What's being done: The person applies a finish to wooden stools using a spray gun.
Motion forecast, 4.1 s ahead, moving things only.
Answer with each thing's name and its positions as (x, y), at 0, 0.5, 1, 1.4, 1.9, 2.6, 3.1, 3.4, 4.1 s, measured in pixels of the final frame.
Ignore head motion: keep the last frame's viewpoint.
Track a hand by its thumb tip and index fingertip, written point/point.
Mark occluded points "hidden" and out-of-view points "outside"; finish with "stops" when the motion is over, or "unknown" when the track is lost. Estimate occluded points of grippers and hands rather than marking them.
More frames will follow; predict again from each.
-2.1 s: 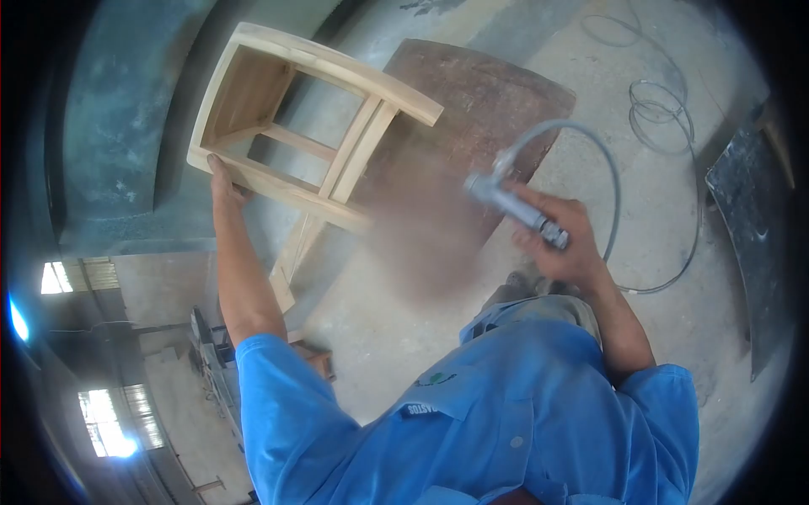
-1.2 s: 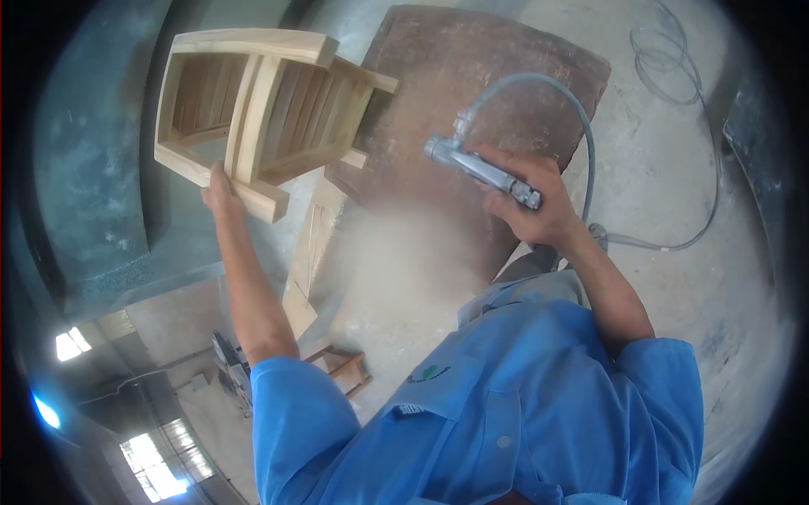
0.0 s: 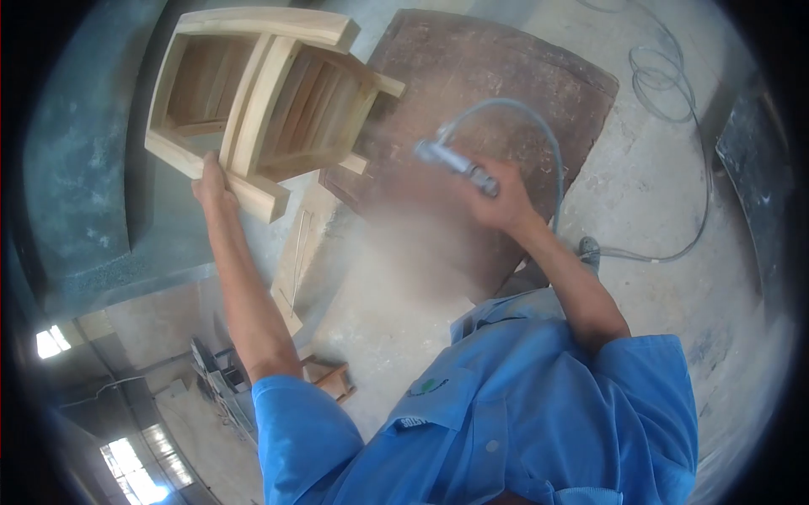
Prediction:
slatted wooden stool: (263, 104) (258, 106) (255, 104) (257, 105) (262, 107) (267, 110) (345, 155) (395, 176) (379, 195)
metal spray gun with hose: (455, 163) (422, 153) (394, 151) (438, 110) (409, 130) (540, 80) (696, 134) (670, 244) (524, 438)
left hand: (217, 151)/(215, 160) (215, 151)/(210, 160) (213, 149)/(204, 162) (215, 150)/(207, 159) (220, 155)/(210, 162) (242, 187)/(239, 194) (375, 280)/(384, 269) (443, 297)/(443, 295) (399, 316)/(396, 310)
right hand: (451, 186)/(452, 152) (420, 171)/(422, 145) (390, 165)/(392, 144) (428, 117)/(442, 104) (403, 133)/(413, 131) (538, 79)/(536, 96) (761, 165)/(674, 122) (708, 303)/(654, 225) (521, 463)/(504, 415)

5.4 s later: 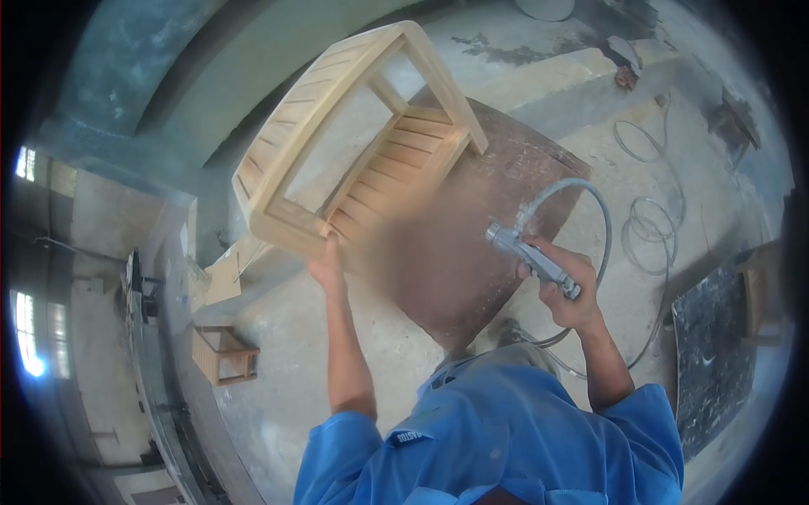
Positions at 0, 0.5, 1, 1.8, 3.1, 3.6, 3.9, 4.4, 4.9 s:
slatted wooden stool: (360, 151) (347, 134) (334, 136) (376, 163) (368, 163) (377, 155) (379, 147) (374, 120) (367, 93)
metal spray gun with hose: (531, 256) (418, 206) (419, 135) (494, 190) (410, 173) (427, 177) (405, 175) (439, 197) (410, 148)
brown turntable board: (468, 221) (456, 211) (441, 219) (452, 238) (460, 223) (466, 215) stops
left hand: (331, 233)/(323, 234) (293, 196)/(291, 201) (282, 180)/(282, 185) (337, 243)/(332, 239) (289, 186)/(261, 176) (363, 165)/(352, 129) (348, 158)/(341, 122) (328, 114)/(323, 89) (335, 29)/(327, 23)
right hand: (534, 288)/(528, 242) (393, 223)/(393, 175) (404, 143)/(422, 126) (481, 196)/(496, 187) (398, 179)/(408, 164) (421, 182)/(421, 174) (412, 176)/(400, 178) (438, 205)/(436, 199) (398, 154)/(401, 142)

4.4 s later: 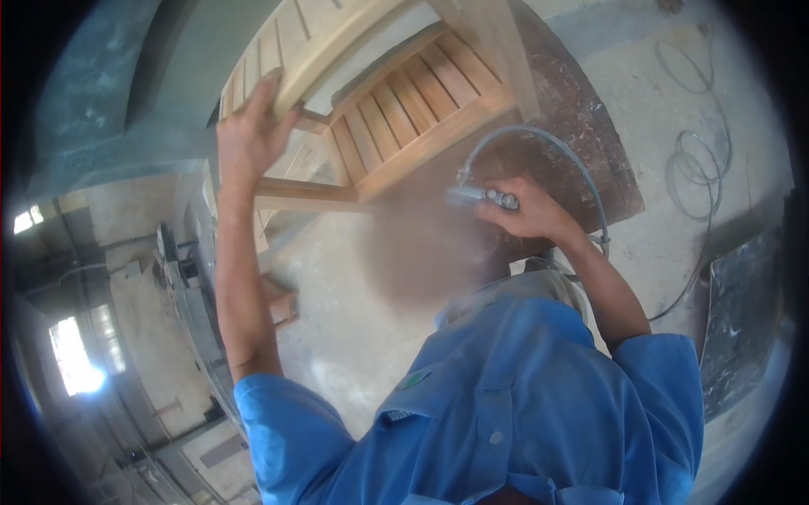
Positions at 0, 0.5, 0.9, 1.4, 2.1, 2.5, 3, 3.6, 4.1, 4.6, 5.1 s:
slatted wooden stool: (373, 95) (362, 38) (388, 7) (383, 21) (385, 8) (422, 20) (455, 51) (480, 63) (482, 83) (488, 115) (488, 115)
metal spray gun with hose: (480, 197) (434, 128) (498, 112) (572, 170) (637, 214) (651, 310) (652, 449) (742, 405) (676, 312) (660, 430) (516, 445)
brown turntable board: (506, 158) (506, 158) (506, 158) (477, 126) (483, 126) (494, 148) (500, 168) (509, 157) (533, 166) (506, 164) (494, 162)
left hand: (300, 104)/(282, 70) outside outside outside (326, 44)/(300, 16) (331, 86)/(287, 71) (497, 220)/(494, 202) (470, 211)/(468, 189) (458, 216)/(452, 197) (448, 271)/(450, 259) (422, 383)/(421, 379)
right hand: (480, 214)/(476, 196) (418, 142)/(420, 117) (480, 122)/(494, 92) (559, 184)/(576, 160) (630, 228)/(632, 200) (645, 330)/(651, 290) (632, 477)/(664, 417) (729, 452)/(751, 375) (677, 319)/(674, 303) (664, 475)/(676, 395) (509, 459)/(526, 433)

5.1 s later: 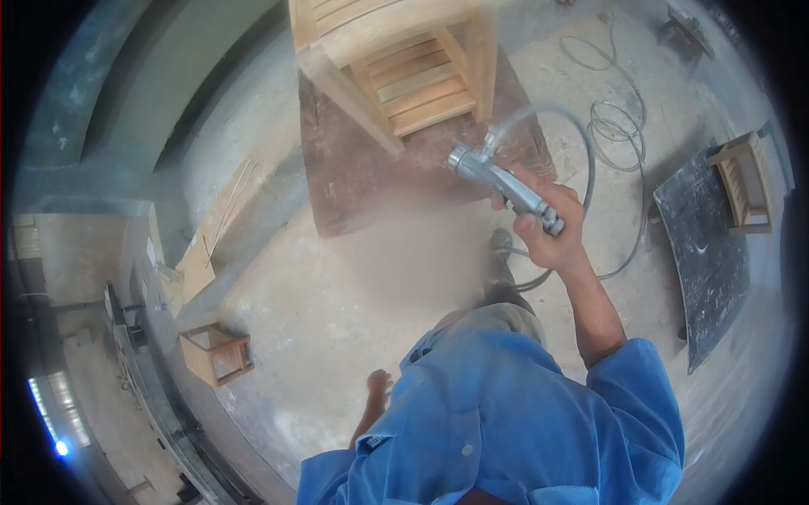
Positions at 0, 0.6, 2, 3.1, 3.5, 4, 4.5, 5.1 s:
slatted wooden stool: (398, 57) (398, 57) (388, 26) outside outside outside outside outside
metal spray gun with hose: (503, 184) (450, 224) outside (486, 17) (463, 60) (467, 61) (451, 64) (455, 65)
left hand: (389, 373)/(387, 370) (372, 343)/(370, 339) (342, 102)/(331, 95) outside outside outside stops
right hand: (508, 217)/(503, 163) (444, 242)/(450, 210) (399, 27)/outside (474, 31)/(493, 12) (444, 72)/(460, 36) (453, 70)/(472, 53) (436, 73)/(449, 57) (445, 63)/(461, 61)

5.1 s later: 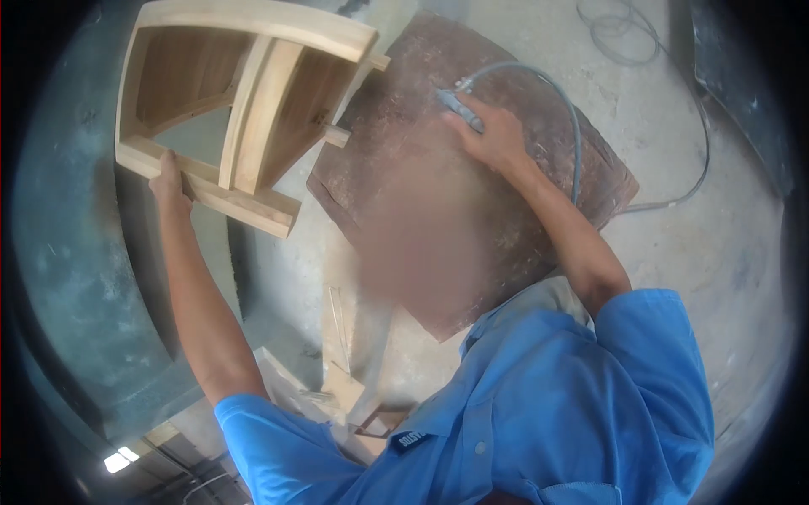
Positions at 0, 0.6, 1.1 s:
slatted wooden stool: (240, 111) (261, 103) (206, 88)
metal spray gun with hose: (459, 109) (403, 156) hidden
left hand: (170, 148)/(169, 162) (179, 144)/(170, 162) (146, 151)/(143, 166)
right hand: (446, 117)/(460, 94) (394, 172)/(401, 145) unknown

